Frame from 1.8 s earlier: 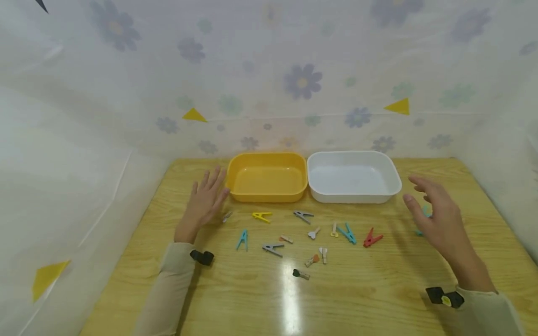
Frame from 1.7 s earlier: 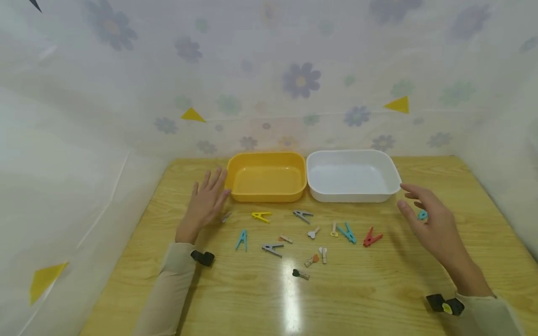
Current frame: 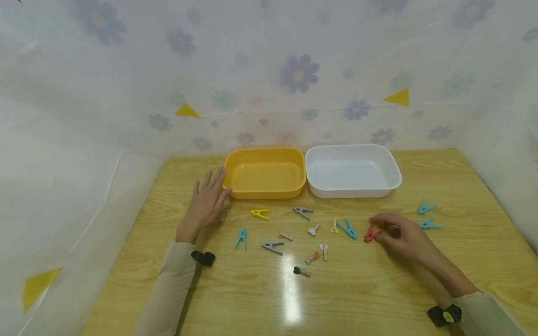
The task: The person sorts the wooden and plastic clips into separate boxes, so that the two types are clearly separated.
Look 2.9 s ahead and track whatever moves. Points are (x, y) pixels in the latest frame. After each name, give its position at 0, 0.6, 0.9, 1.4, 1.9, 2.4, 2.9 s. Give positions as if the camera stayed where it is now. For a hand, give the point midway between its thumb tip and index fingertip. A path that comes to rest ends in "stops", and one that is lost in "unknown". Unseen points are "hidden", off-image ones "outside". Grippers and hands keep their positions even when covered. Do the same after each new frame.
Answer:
red plastic clip: (371, 234) (367, 232) (367, 230) (367, 223) (357, 218) (349, 211) (332, 202)
right hand: (376, 228) (376, 231) (377, 230) (377, 225) (369, 219) (359, 211) (343, 204)

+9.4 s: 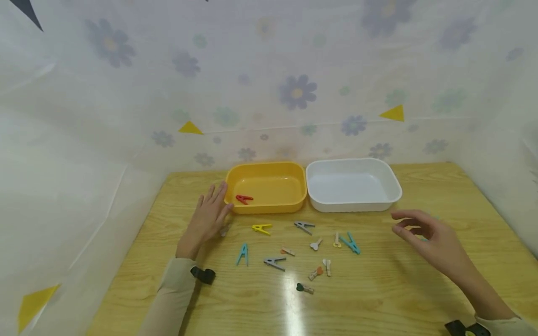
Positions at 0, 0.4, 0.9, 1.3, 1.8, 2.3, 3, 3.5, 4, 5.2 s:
light blue plastic clip: (430, 238) (430, 238) (430, 238) (430, 238) (430, 239) (429, 240) (426, 239) (417, 233) (395, 225) (344, 214)
right hand: (396, 224) (422, 226) (441, 226) (447, 227) (440, 231) (437, 234) (436, 237) (428, 231) (407, 225) (354, 213)

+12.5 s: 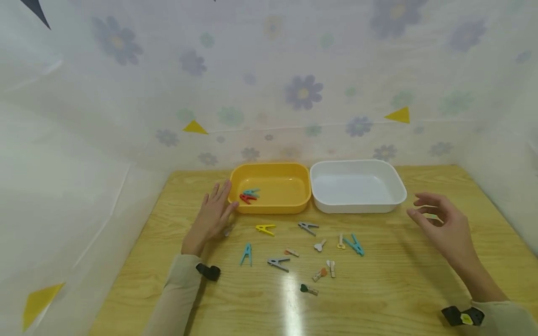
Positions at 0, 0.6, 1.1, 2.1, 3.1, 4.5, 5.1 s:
light blue plastic clip: hidden (430, 224) (430, 224) (433, 223) (431, 217) (398, 199) (375, 194)
right hand: (415, 205) (434, 213) (438, 220) (434, 224) (432, 217) (402, 199) (379, 196)

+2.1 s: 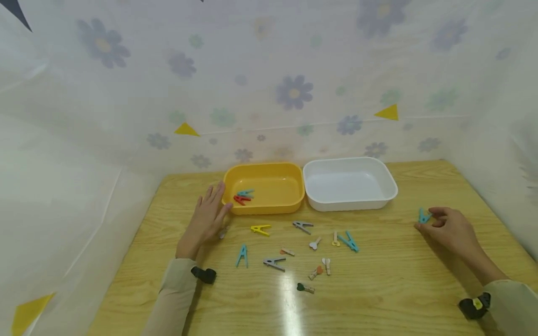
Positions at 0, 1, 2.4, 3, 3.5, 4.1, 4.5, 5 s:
light blue plastic clip: (424, 217) (421, 211) (389, 195) (367, 190) (347, 188) (319, 187) (301, 186) (280, 184)
right hand: (425, 218) (423, 211) (393, 195) (372, 192) (351, 188) (322, 188) (304, 186) (282, 183)

